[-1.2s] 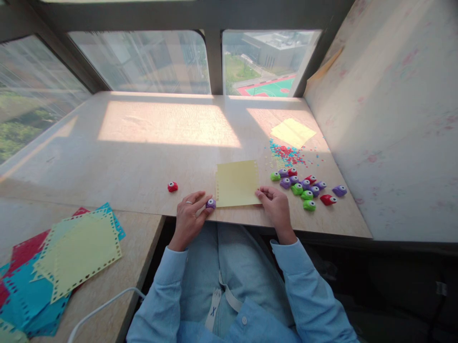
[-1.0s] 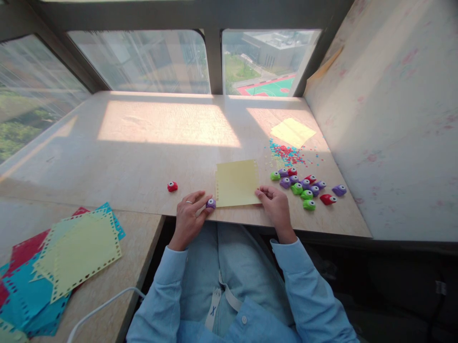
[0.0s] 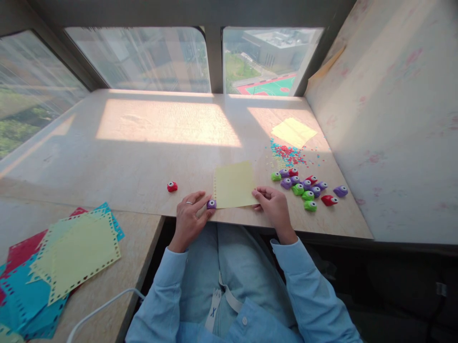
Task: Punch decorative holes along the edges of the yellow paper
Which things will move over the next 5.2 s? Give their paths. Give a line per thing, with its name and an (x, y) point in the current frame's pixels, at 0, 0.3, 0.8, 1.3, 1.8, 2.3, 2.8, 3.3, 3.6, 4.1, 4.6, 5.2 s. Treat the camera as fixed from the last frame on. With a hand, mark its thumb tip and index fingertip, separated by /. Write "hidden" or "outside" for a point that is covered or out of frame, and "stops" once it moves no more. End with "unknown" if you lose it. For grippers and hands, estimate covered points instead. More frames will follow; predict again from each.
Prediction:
left hand: (212, 208)/(212, 196) (211, 206)/(209, 194) (211, 203)/(211, 195) (211, 209)/(213, 198) (211, 206)/(211, 198) (211, 207)/(211, 201) (213, 207)/(210, 199) (205, 194)/(204, 193) (212, 192)/(203, 201) (219, 194)/(205, 206) stops
right hand: (253, 190)/(252, 191) (253, 190)/(256, 185) (234, 202)/(230, 196) (235, 202)/(230, 197) (235, 202)/(230, 196) (235, 202)/(230, 196) (235, 202)/(231, 196) (241, 195)/(236, 191) (243, 193)/(237, 190) (244, 193)/(238, 191) (245, 192)/(239, 191) (242, 195)/(237, 195)

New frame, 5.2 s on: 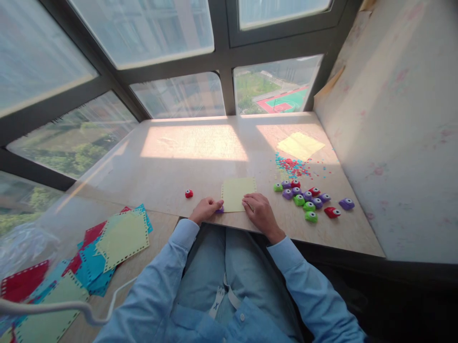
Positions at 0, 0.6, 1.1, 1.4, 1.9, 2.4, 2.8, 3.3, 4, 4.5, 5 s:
purple craft punch: (220, 209) (216, 207) (212, 208) (216, 210) (217, 212) (179, 201) stops
left hand: (225, 201)/(214, 208) (216, 198)/(214, 206) (209, 200)/(213, 205) (211, 205)/(215, 210) (217, 216)/(216, 212) (180, 204)/(176, 202) (183, 201)/(179, 200) (184, 200)/(182, 196) (242, 213)/(238, 208) (237, 211)/(235, 201) (236, 212)/(233, 204)
right hand: (244, 203)/(240, 203) (247, 202)/(242, 202) (247, 201)/(243, 201) (247, 201)/(243, 201) (247, 201)/(243, 201) (249, 200)/(245, 198) (250, 199)/(247, 198) (250, 198)/(247, 197) (262, 219)/(258, 216) (264, 219)/(259, 216) (268, 212)/(267, 213)

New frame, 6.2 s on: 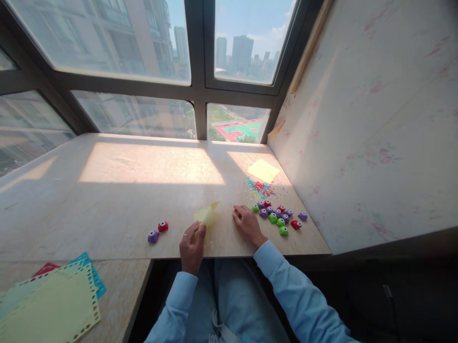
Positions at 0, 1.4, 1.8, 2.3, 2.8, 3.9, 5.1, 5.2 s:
yellow paper sheet with punched edges: (206, 215) (194, 214) (197, 214) (196, 213) (198, 214) (203, 226) stops
left hand: (203, 228)/(203, 225) (183, 223)/(186, 225) (184, 222)/(188, 226) (183, 222)/(189, 226) (184, 222)/(190, 225) (203, 242)/(201, 235) (197, 226)/(196, 230) (197, 225)/(196, 230)
right hand: (235, 214)/(232, 206) (224, 241)/(222, 230) (232, 223)/(230, 217) (223, 231)/(222, 229) (227, 227)/(225, 232) (229, 228)/(227, 233) (236, 213)/(236, 219) (239, 206)/(241, 211)

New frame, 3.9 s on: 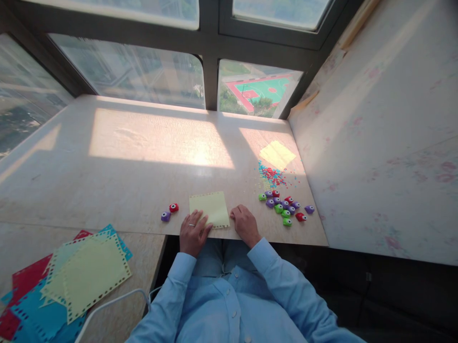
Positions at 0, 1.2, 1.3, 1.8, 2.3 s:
left hand: (210, 225)/(208, 218) (204, 210)/(204, 212) stops
right hand: (234, 214)/(232, 217) (243, 204)/(242, 208) (247, 199)/(248, 202) (273, 179)/(277, 178) (271, 190)/(271, 189)

